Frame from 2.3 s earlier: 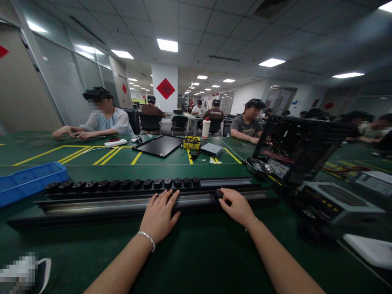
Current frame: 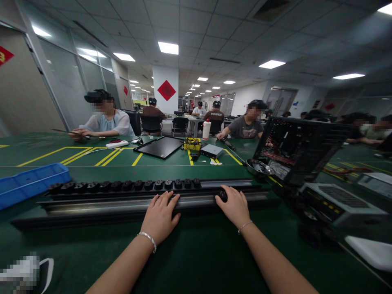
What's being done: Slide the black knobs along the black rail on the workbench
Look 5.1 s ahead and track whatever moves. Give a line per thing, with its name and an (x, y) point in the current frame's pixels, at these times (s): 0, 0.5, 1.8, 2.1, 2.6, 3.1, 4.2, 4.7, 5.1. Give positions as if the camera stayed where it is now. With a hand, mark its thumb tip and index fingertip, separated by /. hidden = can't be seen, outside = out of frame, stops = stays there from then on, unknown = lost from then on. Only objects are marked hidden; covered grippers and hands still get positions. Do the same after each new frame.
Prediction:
round black knob: (223, 195) (224, 195) (226, 195) (226, 195) (227, 194) (229, 194) stops
right hand: (218, 197)/(221, 187) (220, 197)/(221, 186) (221, 196)/(225, 190) (221, 196)/(225, 190) (222, 196)/(229, 188) (224, 196)/(229, 188) stops

